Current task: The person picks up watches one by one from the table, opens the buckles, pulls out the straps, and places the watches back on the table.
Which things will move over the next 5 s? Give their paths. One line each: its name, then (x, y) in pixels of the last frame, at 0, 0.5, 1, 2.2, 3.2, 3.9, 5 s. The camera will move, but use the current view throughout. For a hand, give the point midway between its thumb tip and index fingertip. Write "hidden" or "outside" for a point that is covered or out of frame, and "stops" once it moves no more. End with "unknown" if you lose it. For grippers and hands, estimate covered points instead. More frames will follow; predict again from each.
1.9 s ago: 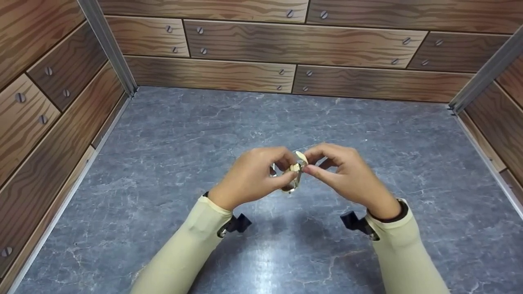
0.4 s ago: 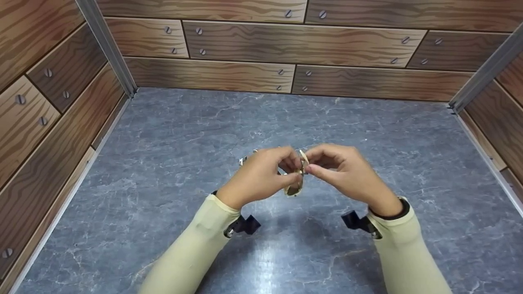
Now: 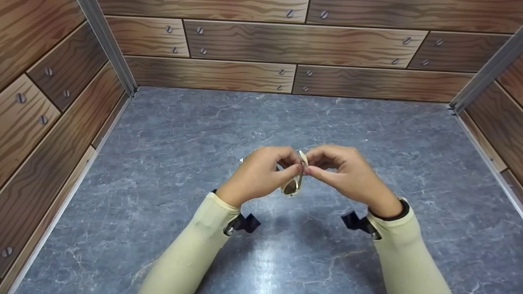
gold watch with mesh strap: (296, 178) (296, 178) (298, 171) (298, 174) (298, 168) (300, 170) (299, 173)
left hand: (308, 173) (306, 169) (305, 164) (316, 170) (310, 158) (312, 164) (312, 169)
right hand: (309, 171) (314, 168) (317, 163) (313, 159) (311, 170) (310, 168) (311, 174)

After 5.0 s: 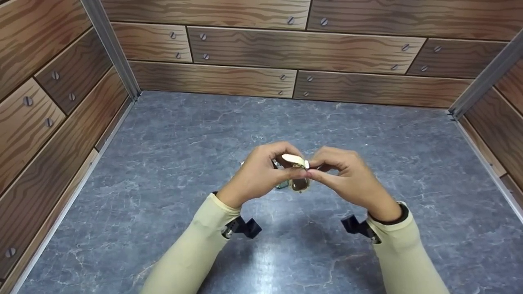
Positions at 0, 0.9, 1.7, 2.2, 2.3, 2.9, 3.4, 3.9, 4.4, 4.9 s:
left hand: (312, 172) (311, 168) (308, 165) (314, 167) (315, 168) (310, 165) (311, 166) (308, 164) stops
right hand: (311, 177) (308, 174) (312, 175) (312, 172) (312, 172) (315, 172) (312, 171) (313, 170) (316, 164) (320, 159)

